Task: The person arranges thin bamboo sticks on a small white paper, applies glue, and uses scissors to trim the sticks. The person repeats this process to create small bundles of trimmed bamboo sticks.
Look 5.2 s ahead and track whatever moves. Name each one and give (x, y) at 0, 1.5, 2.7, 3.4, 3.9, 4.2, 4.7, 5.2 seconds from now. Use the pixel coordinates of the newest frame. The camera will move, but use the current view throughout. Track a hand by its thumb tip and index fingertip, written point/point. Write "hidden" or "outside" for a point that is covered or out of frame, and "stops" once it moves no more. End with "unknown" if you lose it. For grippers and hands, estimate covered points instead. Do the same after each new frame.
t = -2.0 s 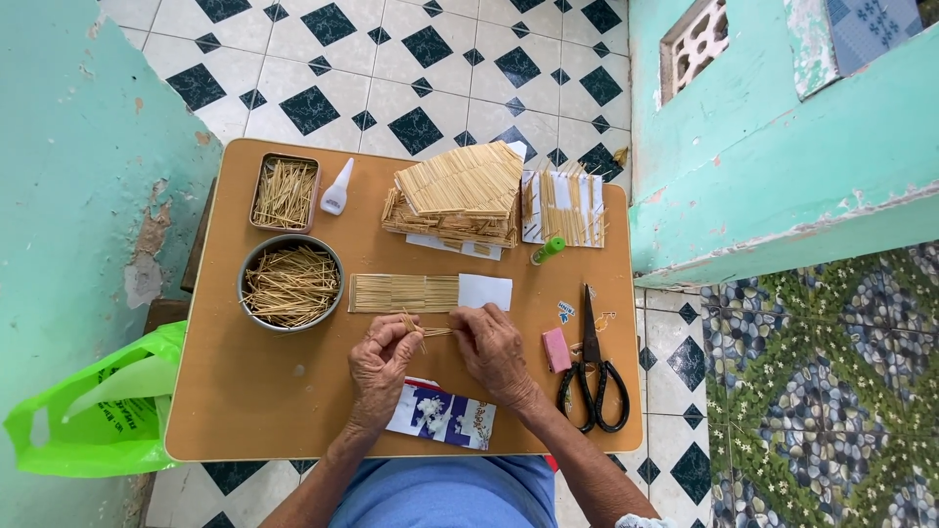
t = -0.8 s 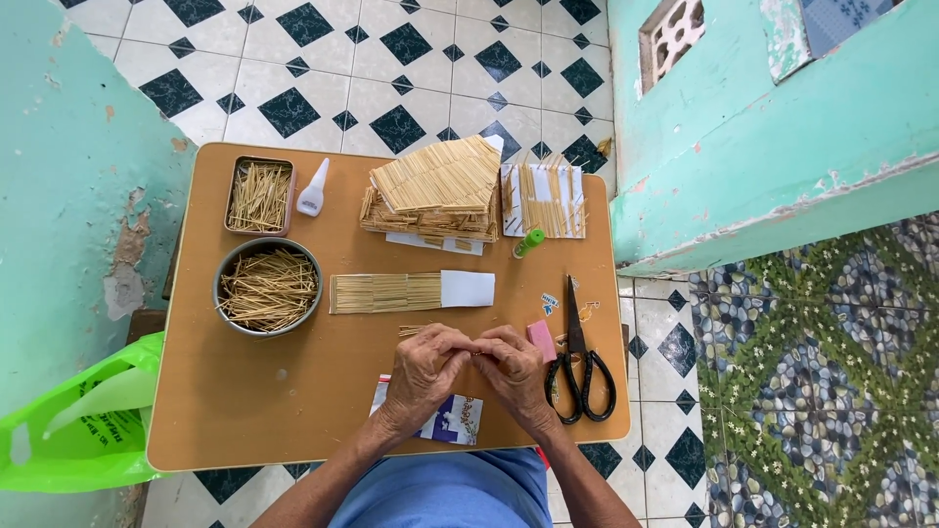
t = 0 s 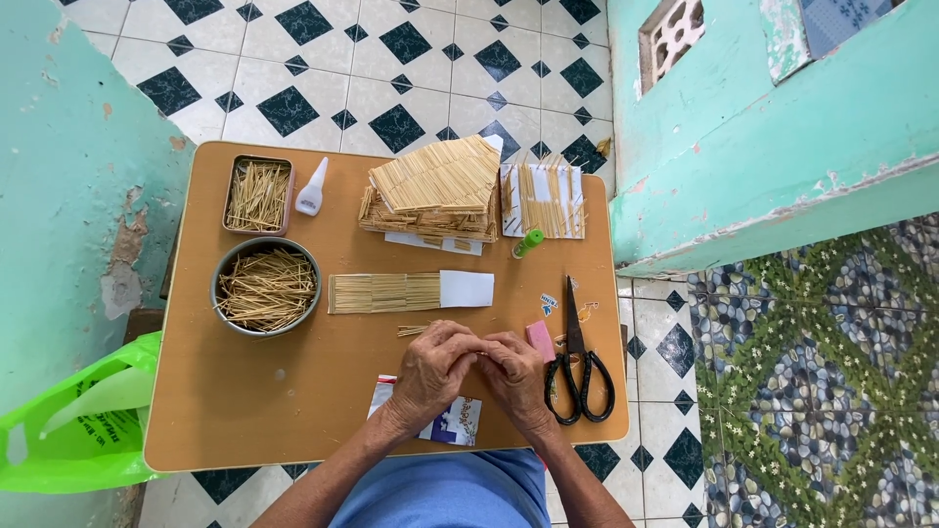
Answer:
small bundle of thin bamboo sticks: hidden (463, 332) (461, 327) (469, 320) (490, 318) stops
left hand: (477, 352)/(483, 349) (469, 334)/(467, 335) (462, 324)/(462, 324) (473, 321)/(471, 315) (491, 323)/(492, 319) (495, 327)/(497, 326) (494, 336)/(496, 331) (489, 337)/(494, 337)
right hand: (475, 351)/(471, 346) (446, 362)/(450, 362) (448, 338)/(449, 345) (462, 331)/(465, 348) (508, 315)/(493, 316) (496, 310)/(495, 310) (493, 311)/(497, 319) (499, 306)/(495, 318)

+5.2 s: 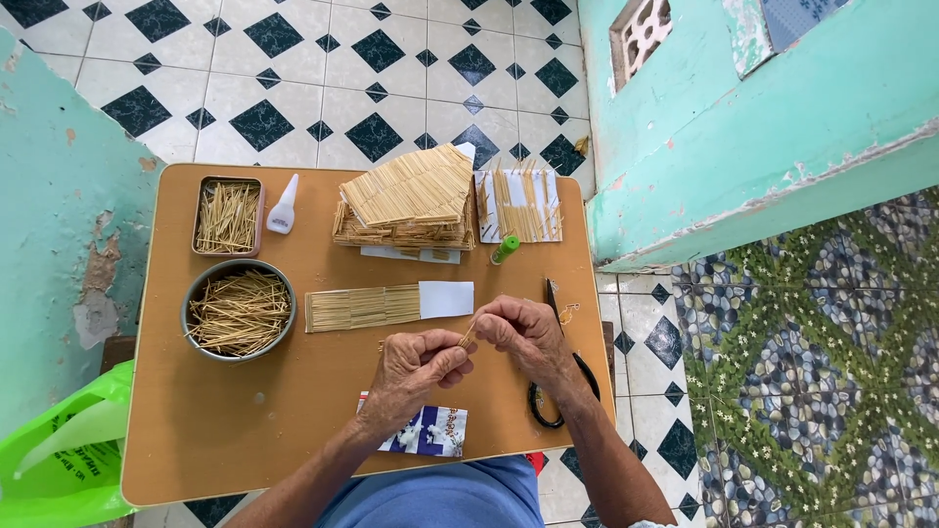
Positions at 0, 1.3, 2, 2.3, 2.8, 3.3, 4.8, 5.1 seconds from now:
small bundle of thin bamboo sticks: (468, 333) (471, 336) (482, 331) (475, 351) (464, 341) (464, 348) (464, 336) (463, 334)
right hand: (472, 319)/(470, 331) (478, 328)/(475, 337) (499, 305)/(498, 312) (485, 323)/(484, 330) (464, 330)/(466, 334) (467, 340)/(467, 338) (472, 339)/(479, 344) (465, 338)/(472, 343)

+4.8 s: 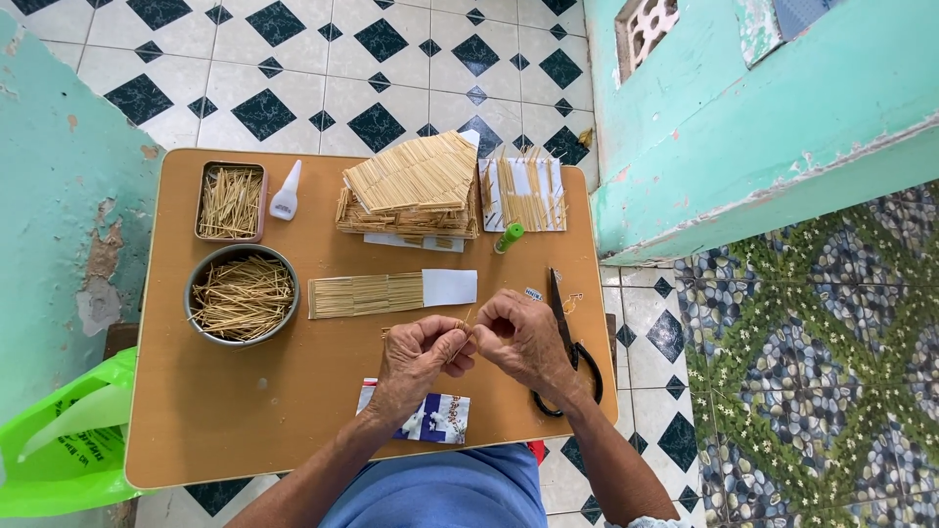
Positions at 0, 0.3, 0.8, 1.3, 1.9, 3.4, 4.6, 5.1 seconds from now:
small bundle of thin bamboo sticks: (468, 323) (466, 321) (467, 320) (497, 310) (528, 279) (579, 249) (595, 264) (611, 274)
black scissors: (565, 339) (565, 339) (565, 339) (565, 339) (561, 339) (635, 279) (646, 304) (645, 318)
left hand: (464, 330)/(472, 332) (463, 332)/(469, 331) (472, 331)/(475, 331) (494, 321)/(501, 321) (527, 291)/(529, 292) (576, 257)/(580, 259) (592, 272)/(591, 275) (609, 280)/(609, 282)
right hand: (476, 326)/(483, 331) (469, 325)/(476, 330) (466, 320)/(468, 315) (542, 354)/(548, 347) (563, 394)/(582, 356) (598, 345)/(598, 269) (604, 344)/(604, 283) (606, 344)/(616, 306)

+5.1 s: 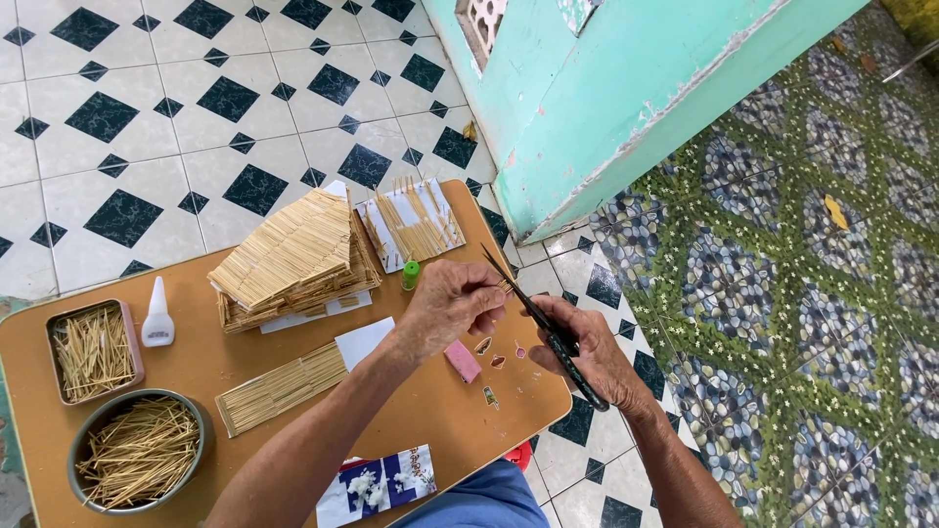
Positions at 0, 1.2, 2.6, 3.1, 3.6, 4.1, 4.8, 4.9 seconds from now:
small bundle of thin bamboo sticks: (503, 290) (407, 278) (430, 316) (432, 330) (405, 321) stops
black scissors: (544, 324) (480, 389) (451, 417) stops
left hand: (503, 297)/(504, 299) (406, 292)/(410, 281) (433, 313)/(446, 307) (428, 332)/(430, 331) (394, 324)/(401, 314) (403, 336)/(409, 331) (416, 331)/(420, 324) (414, 329)/(420, 321)
right hand: (525, 354)/(523, 312) (496, 410)/(493, 365) (435, 327)/(442, 314) (427, 339)/(428, 327) (411, 327)/(410, 324) (407, 332)/(407, 329) (414, 331)/(410, 327) (416, 329)/(411, 325)

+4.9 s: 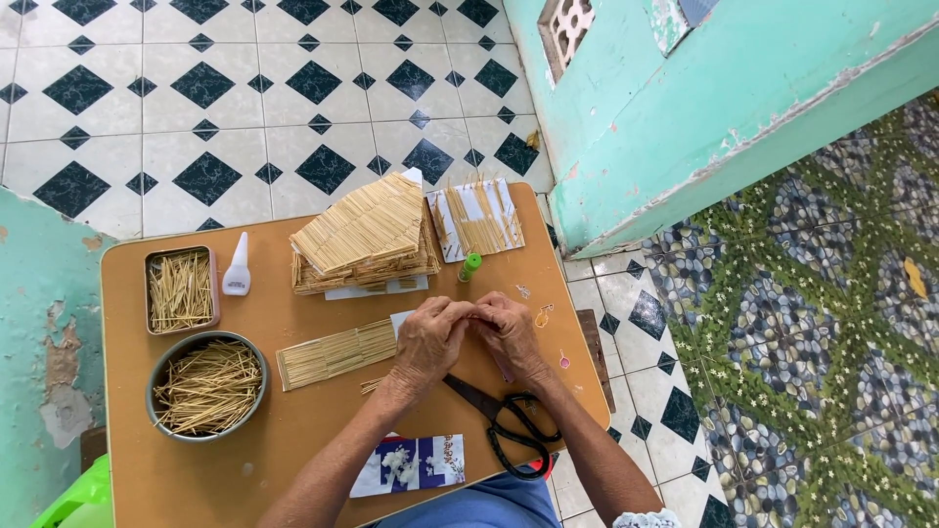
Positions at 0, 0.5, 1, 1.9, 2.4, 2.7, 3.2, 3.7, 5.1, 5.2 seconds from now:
small bundle of thin bamboo sticks: (463, 314) (461, 312) (466, 317) (478, 325) (477, 329) (471, 328) (475, 336) (472, 319) (469, 313) (469, 312)
left hand: (467, 319)/(474, 311) (455, 321)/(460, 317) (470, 336)/(466, 332) (468, 354)/(470, 349) (472, 358)/(485, 362) (470, 360)/(479, 358) (451, 369)/(479, 352) (465, 336)/(471, 327) (472, 316)/(468, 325) (472, 315)/(467, 323)
right hand: (467, 319)/(463, 315) (463, 312)/(462, 309) (458, 322)/(460, 321) (458, 340)/(457, 334) (459, 343)/(459, 340) (467, 343)/(458, 329) (471, 324)/(462, 327) (468, 328)/(467, 325) (468, 312)/(469, 312) (468, 311)/(469, 311)

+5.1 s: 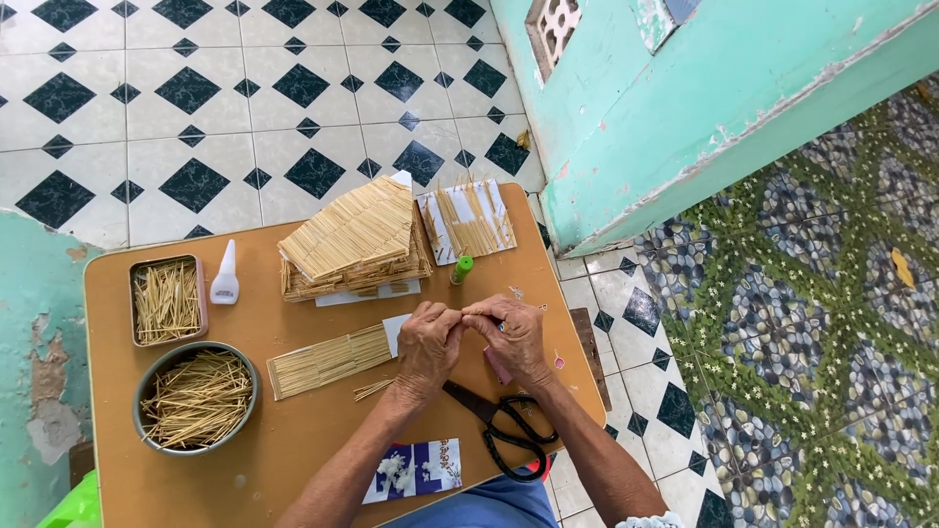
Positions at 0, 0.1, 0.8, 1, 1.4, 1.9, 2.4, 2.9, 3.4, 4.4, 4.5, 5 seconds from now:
small bundle of thin bamboo sticks: (462, 315) (462, 314) (464, 319) (464, 319) (470, 330) (474, 343) (477, 343) (471, 344) (475, 349) (467, 318) (460, 314) (462, 309)
small pink block: (497, 367) (497, 367) (497, 367) (497, 367) (497, 367) (497, 367) (497, 367) (497, 367) (497, 367) (497, 367) (498, 358) (503, 320)
left hand: (465, 318)/(461, 328) (465, 318)/(460, 326) (454, 338)/(451, 328) (474, 348)/(475, 340) (470, 358)/(473, 365) (471, 372)/(479, 377) (476, 372)/(482, 374) (477, 361)/(481, 365) (448, 344)/(472, 330) (469, 333)/(476, 338) (461, 327)/(469, 332) (462, 320)/(470, 330)
right hand: (460, 315)/(462, 314) (461, 314)/(461, 313) (462, 316)/(469, 315) (451, 327)/(458, 321) (459, 353)/(452, 326) (497, 319)/(474, 329) (499, 322)/(475, 322) (467, 334)/(468, 334) (475, 331)/(475, 334) (488, 315)/(486, 299) (484, 344)/(498, 328) (508, 331)/(514, 312)

